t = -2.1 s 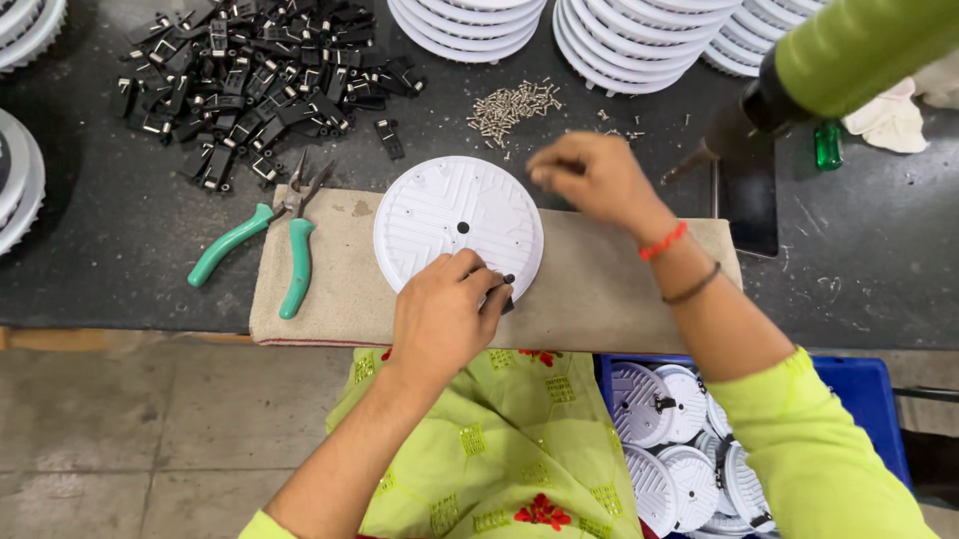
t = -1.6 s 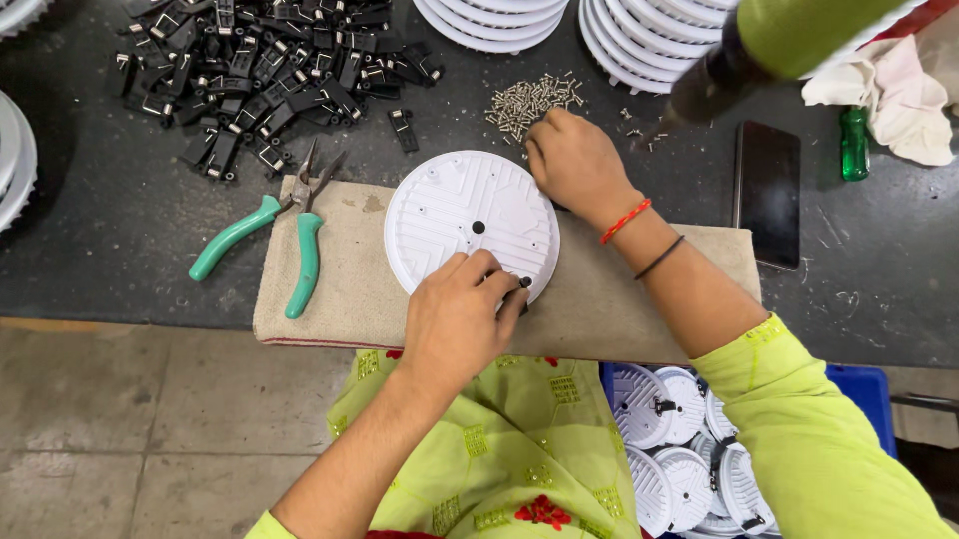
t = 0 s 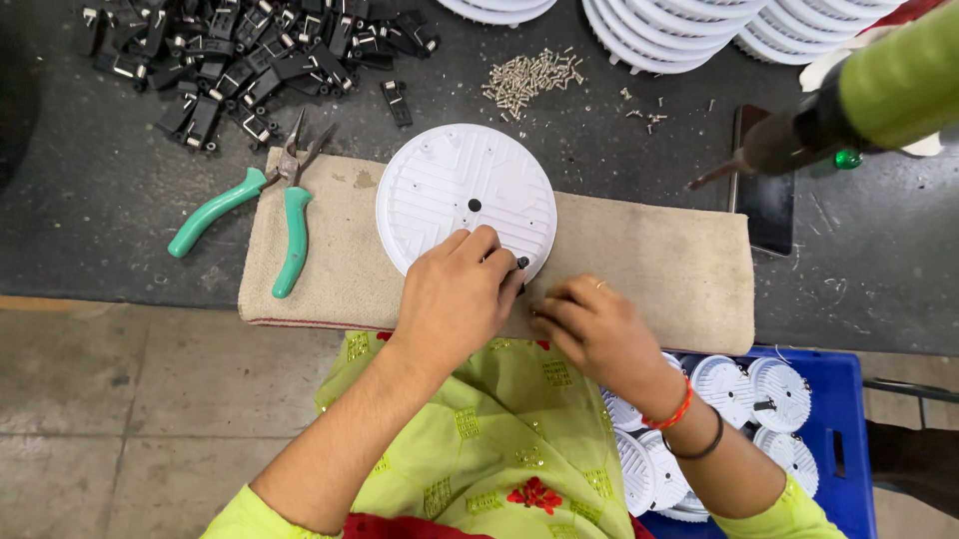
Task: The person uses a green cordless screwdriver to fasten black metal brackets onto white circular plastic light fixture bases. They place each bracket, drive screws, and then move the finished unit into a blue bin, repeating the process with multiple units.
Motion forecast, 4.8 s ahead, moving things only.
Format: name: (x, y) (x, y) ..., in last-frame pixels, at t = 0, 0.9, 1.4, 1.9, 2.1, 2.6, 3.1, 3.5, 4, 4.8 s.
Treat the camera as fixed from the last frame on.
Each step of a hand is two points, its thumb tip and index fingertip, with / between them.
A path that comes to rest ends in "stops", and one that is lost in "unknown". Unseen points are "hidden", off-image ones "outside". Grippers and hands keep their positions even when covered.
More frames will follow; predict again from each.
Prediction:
green electric screwdriver: (892, 87) (892, 87) (892, 87) (892, 87) (892, 87) (814, 182) (791, 208) (769, 206) (788, 141) outside
small silver screw: (532, 316) (523, 260) (526, 260) (529, 260) (528, 257) (528, 257) (532, 261) (532, 258) (530, 260) hidden
left hand: (517, 277)/(503, 275) (522, 275)/(504, 270) (522, 277)/(505, 271) (522, 276)/(504, 275) (519, 276)/(505, 271) (523, 275)/(506, 274) (527, 277)/(509, 272) (522, 279)/(510, 274) (525, 280)/(511, 269) (521, 286)/(491, 220)
right hand: (541, 328)/(541, 312) (540, 264)/(531, 251) (541, 269)/(547, 258) (553, 261)/(553, 247) (784, 144)/(774, 121) (702, 191)/(737, 152) (684, 213)/(713, 184) (643, 216)/(684, 192) (628, 199)/(661, 168) (561, 126)/(553, 121)

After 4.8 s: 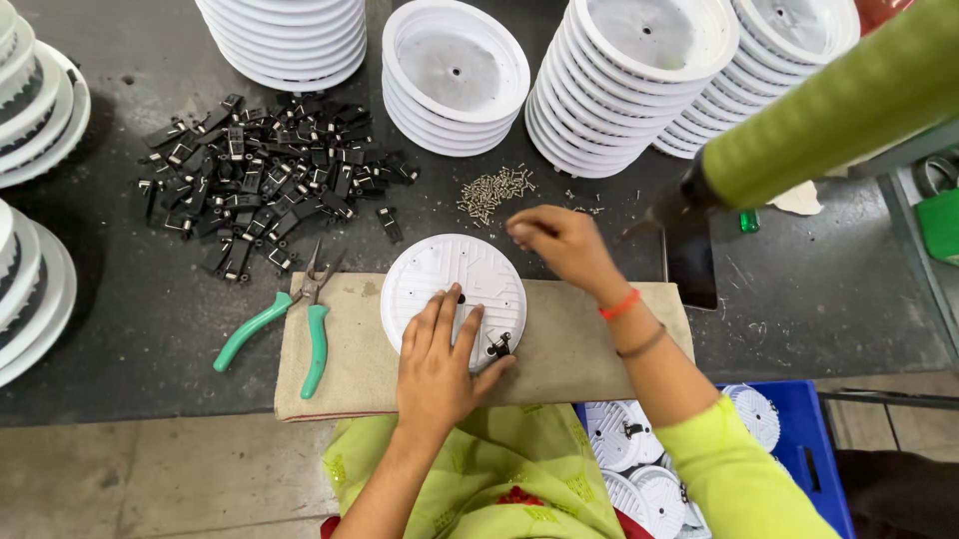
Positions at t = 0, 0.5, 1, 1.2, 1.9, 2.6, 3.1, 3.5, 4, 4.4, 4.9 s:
green electric screwdriver: (824, 112) (824, 112) (824, 112) (824, 112) (824, 112) (824, 112) (721, 177) (722, 274) (723, 301) (716, 318) (717, 208)
black spring bracket: (499, 346) (499, 346) (499, 346) (499, 346) (499, 346) (499, 346) (499, 346) (499, 346) (499, 346) (499, 346) (461, 322)
small silver screw: hidden hidden hidden (497, 216) (509, 248) (506, 337) (501, 341) (504, 341) (507, 341) (509, 342) hidden
left hand: (505, 359)/(476, 308) (509, 358)/(478, 306) (513, 355)/(478, 304) (512, 356)/(477, 304) (515, 354)/(480, 303) (512, 355)/(481, 301) (516, 348)/(478, 305) (519, 349)/(481, 302) (520, 350)/(484, 302) (517, 352)/(487, 303) (529, 353)/(512, 319)
right hand: (523, 229)/(517, 223) (496, 221)/(497, 217) (505, 221)/(500, 212) (501, 218)/(498, 210) (514, 255)/(511, 242) (543, 322)/(538, 307) (636, 212)/(670, 175) (585, 301)/(611, 279) (569, 316)/(599, 297) (552, 329)/(580, 303) (595, 278)/(617, 251)

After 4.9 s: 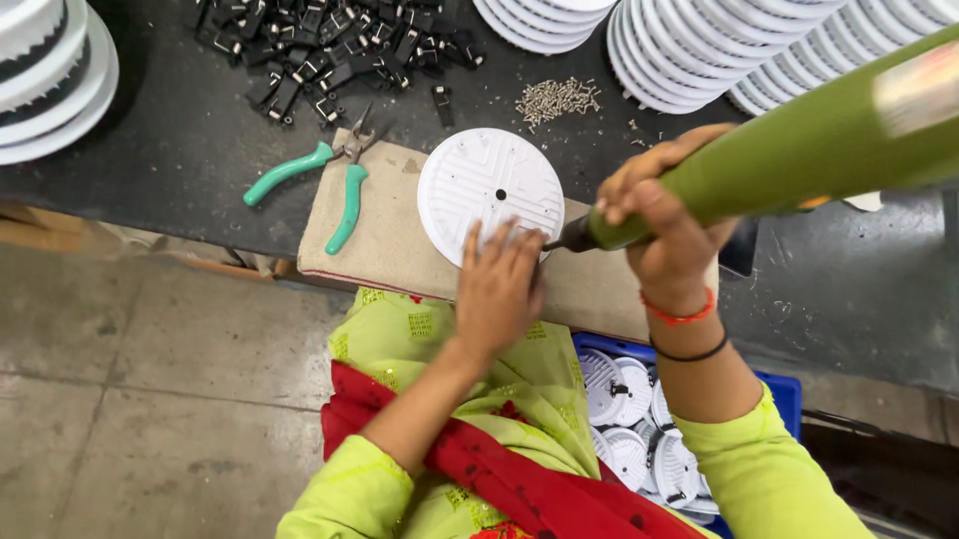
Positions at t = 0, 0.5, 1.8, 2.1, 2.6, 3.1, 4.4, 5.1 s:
green electric screwdriver: (787, 150) (873, 168) (732, 231) (712, 202) (710, 186) (846, 105) stops
white round fixture base: (493, 196) (503, 240) (516, 214) (516, 214) (516, 214) (516, 217) (501, 184) (501, 184)
black spring bracket: (496, 221) (461, 193) (498, 123) stops
black spring bracket: (442, 105) (442, 105) (448, 94) (358, 104) (131, 128) stops
black spring bracket: hidden hidden hidden hidden (251, 78) (261, 87) (525, 276) (519, 320)
left hand: (544, 274)/(536, 235) (474, 196)/(457, 178) (441, 108)/(441, 94) (415, 116)/(412, 74) (267, 87)/(246, 61) (286, 104)/(254, 83) (515, 273)/(511, 271) (505, 316)/(506, 322)
right hand: (645, 186)/(676, 163) (720, 185)/(753, 163) (598, 243)/(635, 218) (602, 223)/(636, 198) (613, 208)/(636, 186) (562, 261)/(584, 224) (542, 283)/(537, 271) (534, 325)/(534, 326)

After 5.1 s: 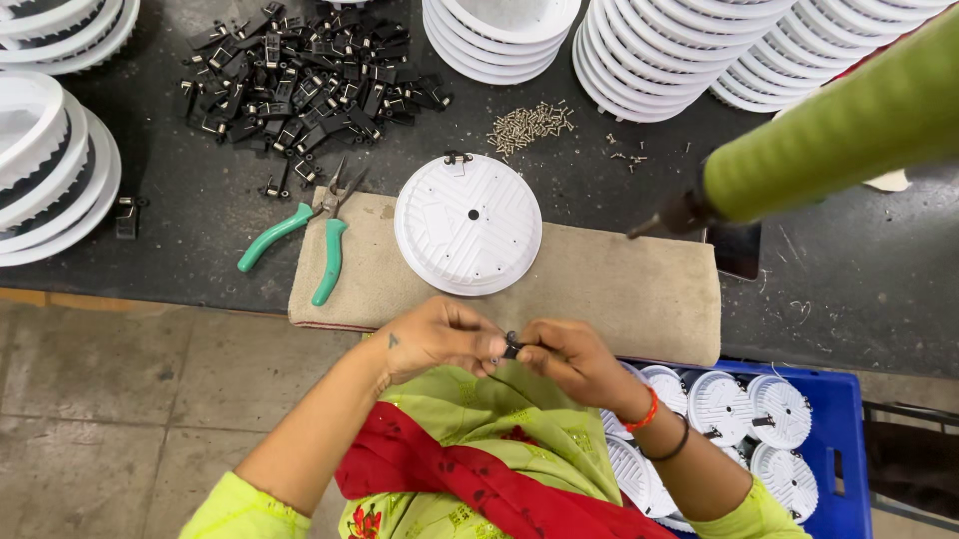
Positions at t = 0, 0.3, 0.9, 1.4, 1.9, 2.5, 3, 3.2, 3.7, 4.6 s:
green electric screwdriver: (832, 135) (832, 135) (832, 135) (832, 135) (832, 135) (832, 135) (682, 33) (760, 123) (741, 200) (727, 229)
black spring bracket: (511, 347) (511, 303) (493, 281) (502, 282) (508, 276) (508, 276) (507, 276) (515, 270) (517, 268) (520, 261)
small silver screw: hidden hidden hidden (502, 152) (536, 187) (513, 263) (513, 263) (513, 263) (519, 260) (525, 261)
left hand: (495, 346)/(500, 350) (496, 291)/(482, 285) (487, 281)/(479, 280) (495, 281)/(485, 283) (506, 278)/(496, 278) (506, 276)/(496, 274) (505, 278)/(493, 276) (514, 275)/(502, 273) (517, 274)/(507, 272) (515, 277)/(514, 278)
right hand: (526, 352)/(527, 353) (501, 314)/(524, 321) (550, 241)/(547, 235) (509, 159)/(502, 150) (541, 188)/(538, 181) (531, 284)/(520, 270) outside (634, 124)/(669, 108) (588, 211)/(615, 198) (572, 228)/(603, 207)

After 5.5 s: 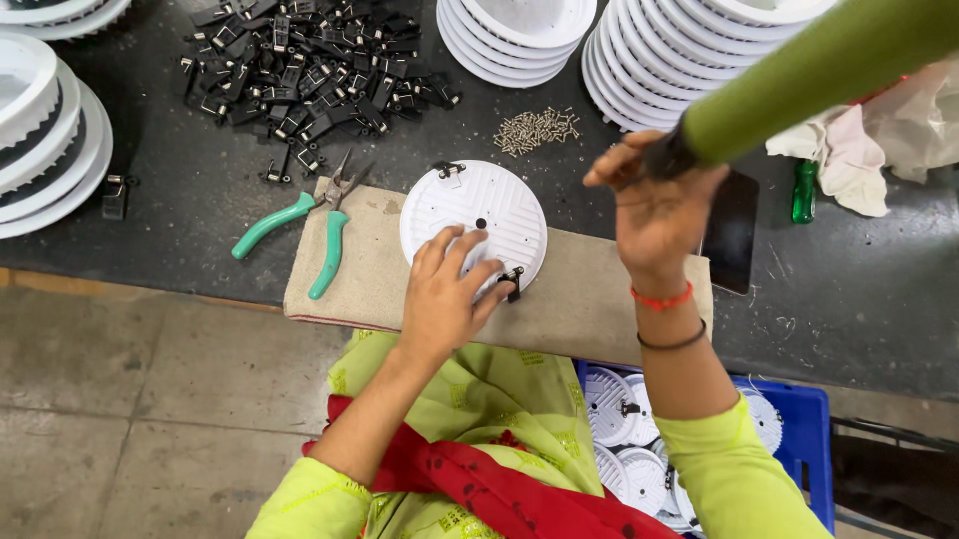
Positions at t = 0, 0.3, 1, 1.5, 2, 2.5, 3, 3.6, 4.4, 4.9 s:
green electric screwdriver: (802, 72) (791, 31) (791, 31) (791, 31) (791, 31) (791, 31) (741, 207) (737, 260) (756, 172) (899, 41)
white round fixture base: (475, 228) (475, 228) (475, 228) (475, 228) (475, 228) (475, 228) (475, 228) (475, 228) (475, 228) (549, 296)
black spring bracket: (448, 168) (448, 168) (448, 168) (448, 168) (448, 168) (448, 168) (448, 168) (448, 168) (448, 168) (481, 298)
small silver screw: hidden hidden hidden (519, 145) (505, 281) (506, 280) (510, 279) (511, 281) hidden hidden
left hand: (506, 289)/(496, 263) (502, 297)/(494, 266) (511, 303)/(491, 251) (509, 304)/(491, 253) (507, 301)/(489, 250) (518, 297)/(485, 235) (524, 292)/(482, 222) (524, 295)/(482, 222) (528, 308)/(521, 257) (504, 328)/(487, 281)
right hand: (721, 169)/(636, 141) (523, 160)/(513, 150) (522, 161)/(520, 154) (525, 157)/(521, 152) (521, 289)/(514, 280) (760, 109)/(813, 79) (621, 219)/(651, 188) (586, 245)/(621, 223) (630, 218)/(651, 177) (617, 330)/(616, 265)

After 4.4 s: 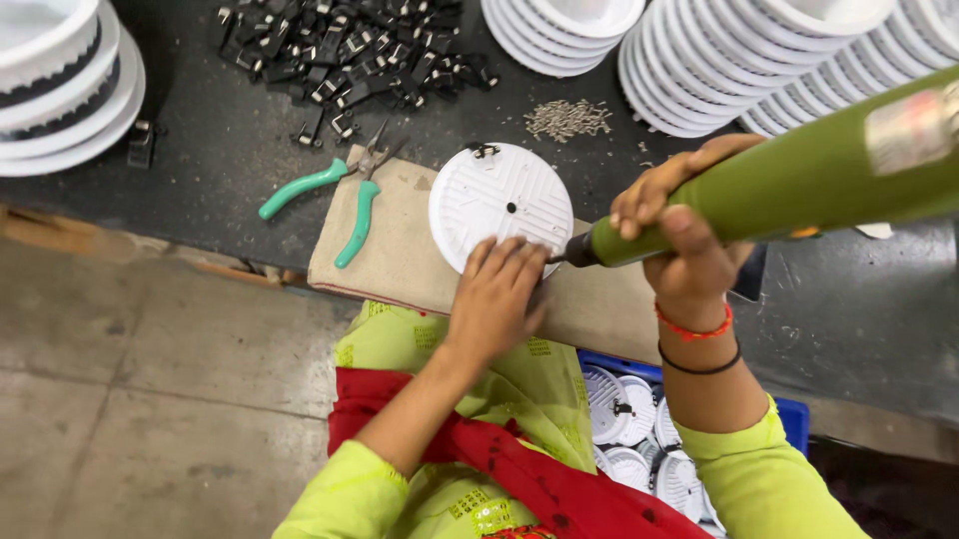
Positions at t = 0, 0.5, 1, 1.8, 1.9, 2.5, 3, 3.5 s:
green electric screwdriver: (787, 180) (941, 63) (941, 63) outside (768, 37) (782, 175) (754, 201) (776, 235)
white round fixture base: (502, 210) (574, 286) (861, 307) (942, 300) stops
white round fixture base: outside outside outside (472, 216) (477, 238) (479, 257) (481, 234) (506, 232)
black spring bracket: (482, 150) (502, 283) hidden hidden hidden hidden hidden hidden
left hand: (543, 298)/(542, 246) (529, 313)/(514, 265) (547, 29)/outside (415, 147)/(428, 155) (417, 181)/(419, 184) (472, 210)/(465, 184) (514, 295)/(503, 225) (548, 294)/(526, 231)
right hand: (675, 210)/(698, 172) (637, 324)/(638, 260) (880, 333)/(875, 318) (761, 49)/outside (697, 78)/(749, 14) (666, 212)/(711, 173) (636, 237)/(669, 205) (651, 233)/(684, 209)

